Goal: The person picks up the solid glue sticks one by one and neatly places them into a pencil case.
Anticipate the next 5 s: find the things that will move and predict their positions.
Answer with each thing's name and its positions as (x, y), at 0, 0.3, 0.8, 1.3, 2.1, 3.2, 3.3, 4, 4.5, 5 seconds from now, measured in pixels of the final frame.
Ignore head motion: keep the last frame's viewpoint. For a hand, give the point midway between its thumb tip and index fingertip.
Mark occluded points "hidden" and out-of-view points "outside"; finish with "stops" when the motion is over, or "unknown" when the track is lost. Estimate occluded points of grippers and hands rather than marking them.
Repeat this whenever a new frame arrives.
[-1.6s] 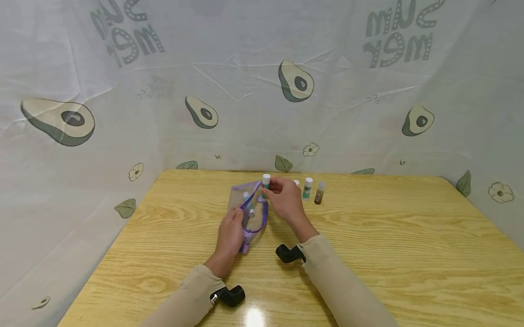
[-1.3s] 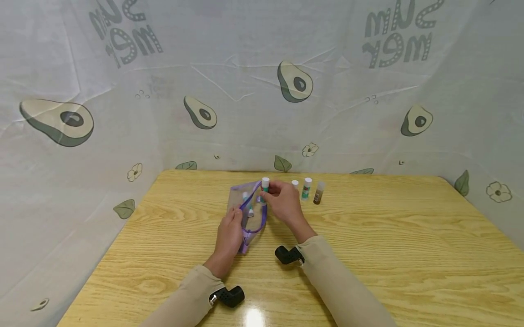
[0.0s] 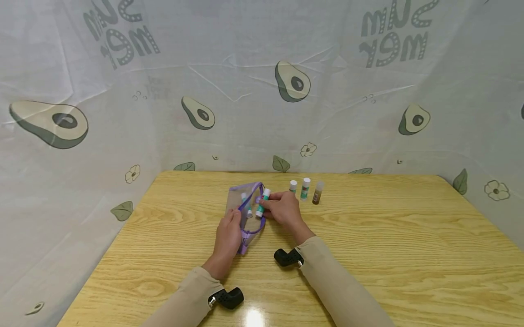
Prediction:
green glue stick with white cap: (263, 203) (255, 209) stops
right hand: (266, 199) (267, 200) (267, 199) (267, 190) (273, 171) (286, 166) (286, 166) (297, 159) (309, 156) (328, 154)

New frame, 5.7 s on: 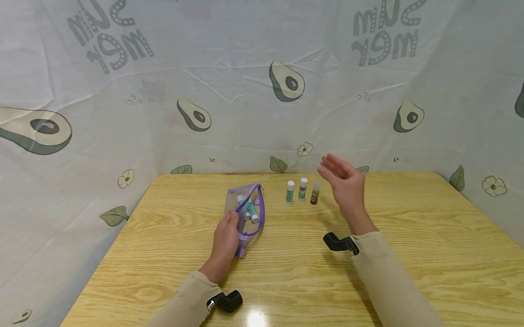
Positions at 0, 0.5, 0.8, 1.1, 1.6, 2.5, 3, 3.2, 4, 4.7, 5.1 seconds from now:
brown glue stick with translucent cap: (315, 193) (315, 193) (315, 193) (315, 192) (315, 193) (317, 188) (320, 180) (321, 176) (319, 170) (311, 170) (299, 170)
right hand: (328, 161) (323, 173) (321, 180) (320, 184) (319, 188) (321, 183) (326, 172) (327, 170) (327, 162) (317, 162) (304, 163)

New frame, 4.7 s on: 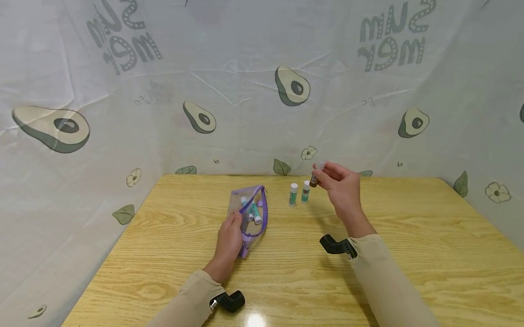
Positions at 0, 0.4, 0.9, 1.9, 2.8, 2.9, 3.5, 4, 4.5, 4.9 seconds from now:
brown glue stick with translucent cap: (317, 175) (305, 175) (288, 177) (273, 176) (266, 188) (264, 191) (262, 212) stops
right hand: (321, 167) (309, 167) (293, 168) (276, 170) (270, 181) (269, 183) (268, 200) (269, 202) (271, 194) (274, 179)

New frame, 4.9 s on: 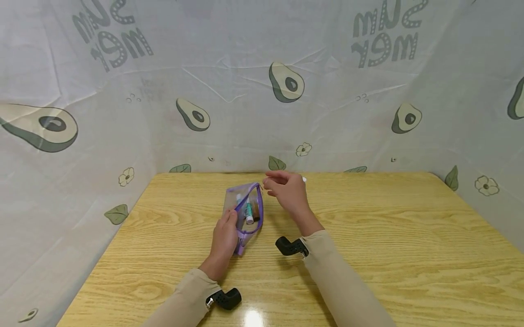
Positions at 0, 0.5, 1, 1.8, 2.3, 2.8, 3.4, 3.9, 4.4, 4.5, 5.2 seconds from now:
right hand: (269, 177) (269, 168) (274, 167) (275, 167) (276, 167) (277, 166) (290, 162) (306, 158) (317, 156) stops

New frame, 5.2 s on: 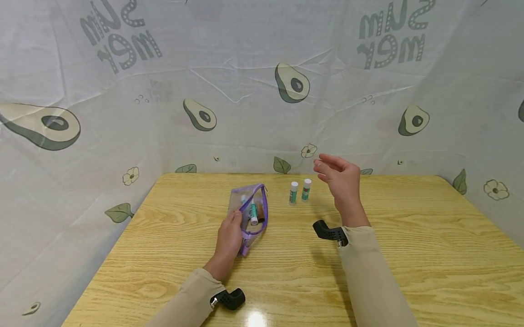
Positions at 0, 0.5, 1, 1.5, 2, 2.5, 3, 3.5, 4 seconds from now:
right hand: (322, 159) (321, 163) (317, 172) (313, 179) (311, 187) (309, 188) (310, 189) (310, 186) (310, 182)

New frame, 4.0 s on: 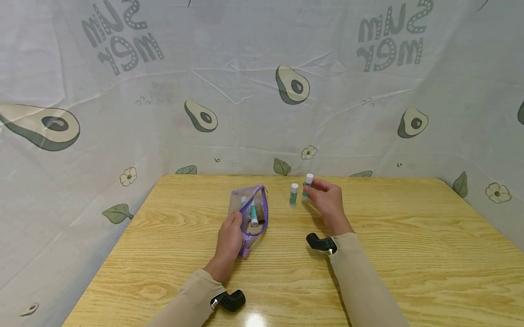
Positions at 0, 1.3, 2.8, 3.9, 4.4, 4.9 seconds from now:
green glue stick with white cap: (308, 186) (308, 168) (302, 165) (268, 174) (264, 176) (264, 176)
right hand: (311, 183) (312, 163) (305, 163) (271, 173) (267, 174) (267, 175)

